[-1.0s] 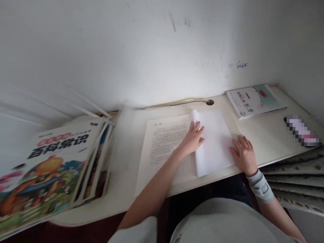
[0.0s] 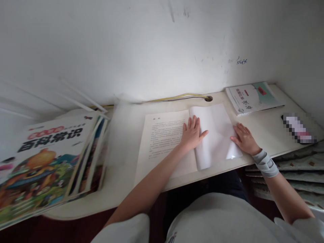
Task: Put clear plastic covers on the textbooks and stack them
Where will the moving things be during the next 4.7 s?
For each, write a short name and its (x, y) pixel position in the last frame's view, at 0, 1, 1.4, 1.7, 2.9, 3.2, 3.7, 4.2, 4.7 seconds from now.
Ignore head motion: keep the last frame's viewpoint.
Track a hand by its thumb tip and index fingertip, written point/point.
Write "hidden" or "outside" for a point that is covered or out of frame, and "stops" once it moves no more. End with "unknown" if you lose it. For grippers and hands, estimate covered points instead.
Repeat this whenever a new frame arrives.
pink history textbook: (191, 142) (195, 139) (193, 139) (194, 139) (200, 139) (204, 139) (209, 139) (207, 142) (223, 136)
clear plastic book cover: (205, 138) (208, 137) (204, 137) (206, 137) (212, 136) (215, 136) (218, 137) (216, 142) (223, 149)
left hand: (208, 132)/(200, 120) (210, 137)/(206, 121) (147, 150)/(139, 139) (148, 153)/(135, 141) (158, 152)/(153, 143) (151, 149)/(153, 147) (180, 150)/(181, 145) (168, 147)/(171, 139) (219, 123)/(221, 120)
right hand: (231, 137)/(233, 127) (232, 138)/(234, 127) (216, 150)/(213, 136) (215, 149)/(213, 138) (241, 133)/(244, 124) (237, 136)/(241, 126) (237, 138)/(240, 128) (237, 136)/(237, 126) (237, 161)/(238, 128)

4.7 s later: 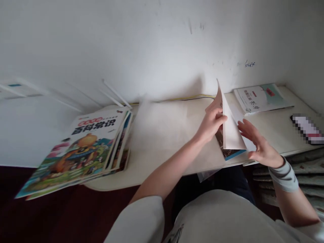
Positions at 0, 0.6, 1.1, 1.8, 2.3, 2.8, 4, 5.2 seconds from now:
pink history textbook: (229, 128) (224, 134) (227, 133) (218, 136) (210, 134) hidden (216, 136) (217, 134)
clear plastic book cover: (229, 140) (224, 137) (227, 134) (217, 137) (210, 136) (212, 136) (215, 137) (217, 136)
left hand: (226, 117)/(228, 114) (195, 175)/(204, 167) (137, 175)/(153, 165) (191, 150)/(193, 141) (187, 149)/(187, 141) stops
right hand: (241, 151)/(243, 122) (244, 134)/(242, 127) (247, 135)/(244, 129) (236, 137)/(234, 130) (211, 142)/(208, 136) unknown

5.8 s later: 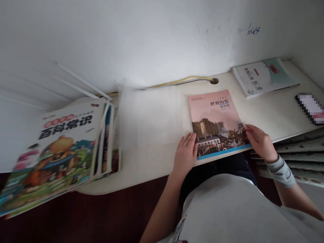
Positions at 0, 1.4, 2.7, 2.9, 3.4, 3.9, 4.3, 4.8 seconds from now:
pink history textbook: (218, 124) (227, 117) (229, 118) (223, 118) (219, 121) (216, 124) (218, 120) (215, 123)
clear plastic book cover: (218, 126) (228, 118) (230, 119) (221, 120) (216, 123) (212, 126) (212, 124) (210, 125)
left hand: (196, 144)/(196, 135) (220, 143)/(211, 128) (227, 132)/(222, 142) (201, 140)/(193, 132) (183, 148)/(181, 139) (187, 147)/(180, 138) (180, 146)/(182, 141) (181, 147)/(181, 141)
right hand: (247, 134)/(244, 126) (256, 124)/(258, 129) (236, 130)/(241, 108) (211, 134)/(210, 113) (203, 132)/(200, 118) (194, 150)/(191, 132) (193, 144)/(196, 126) (188, 155)/(189, 137)

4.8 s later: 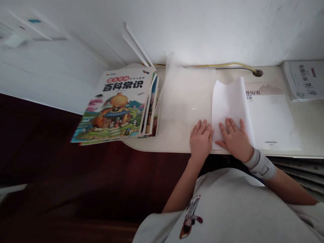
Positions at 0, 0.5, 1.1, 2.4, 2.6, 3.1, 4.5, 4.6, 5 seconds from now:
pink history textbook: (252, 117) (252, 118) (250, 119) (253, 121) (253, 117) (249, 116) (245, 117) stops
clear plastic book cover: (246, 118) (245, 118) (243, 119) (246, 120) (246, 117) (240, 115) (235, 117) stops
left hand: (212, 130)/(212, 125) (214, 131)/(211, 123) (213, 109)/(214, 95) (236, 133)/(233, 120) (246, 153)/(247, 141) (234, 150)/(236, 147) (239, 149)/(244, 141) (237, 150)/(242, 141) (234, 152)/(239, 144)
right hand: (216, 140)/(220, 124) (220, 116)/(219, 102) (217, 109)/(216, 98) (233, 86)/(233, 79) (243, 86)/(241, 79) (237, 101)/(236, 85) (235, 103)/(234, 86) (234, 105)/(232, 88) (233, 111)/(228, 93)

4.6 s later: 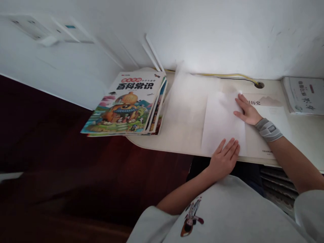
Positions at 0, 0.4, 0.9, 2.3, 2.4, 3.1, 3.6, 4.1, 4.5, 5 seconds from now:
pink history textbook: (244, 125) (242, 126) (240, 127) (238, 128) (239, 129) (240, 127) (271, 127) (259, 129) (253, 136) (252, 131)
clear plastic book cover: (234, 124) (233, 124) (231, 125) (229, 127) (230, 128) (234, 126) (271, 127) (259, 129) (253, 136) (252, 131)
left hand: (234, 156)/(240, 147) (231, 158)/(237, 151) (230, 157)/(237, 149) (190, 131)/(185, 121) (193, 129)/(190, 122) (199, 110)/(201, 107) (277, 126)/(274, 112) (241, 109)/(239, 102) (225, 116)/(221, 117) (237, 97)/(233, 100)
right hand: (234, 113)/(234, 97) (233, 118)/(230, 101) (232, 120)/(229, 102) (232, 116)/(231, 103) (234, 116)/(234, 103) (226, 150)/(228, 132) (323, 135)/(294, 123) (284, 144)/(289, 135) (294, 129)/(297, 133) (295, 122)/(296, 127)

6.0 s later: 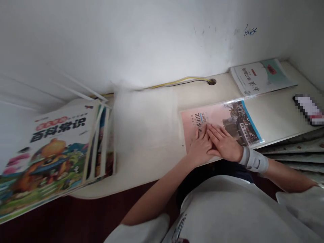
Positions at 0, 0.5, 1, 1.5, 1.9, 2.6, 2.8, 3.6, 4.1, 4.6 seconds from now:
left hand: (219, 148)/(217, 130) (204, 141)/(197, 126) (196, 124)/(191, 114) (182, 112)/(183, 112) (184, 110)/(183, 107) (190, 110)/(187, 114) (198, 109)/(198, 112) (208, 110)/(210, 110) (211, 114)/(206, 105) (211, 114)/(207, 105)
right hand: (208, 150)/(206, 130) (237, 126)/(236, 112) (232, 117)/(229, 108) (240, 102)/(242, 94) (242, 97)/(242, 95) (238, 97)/(241, 98) (238, 98)/(241, 101) (218, 108)/(216, 107) (225, 113)/(223, 101) (223, 150)/(219, 140)

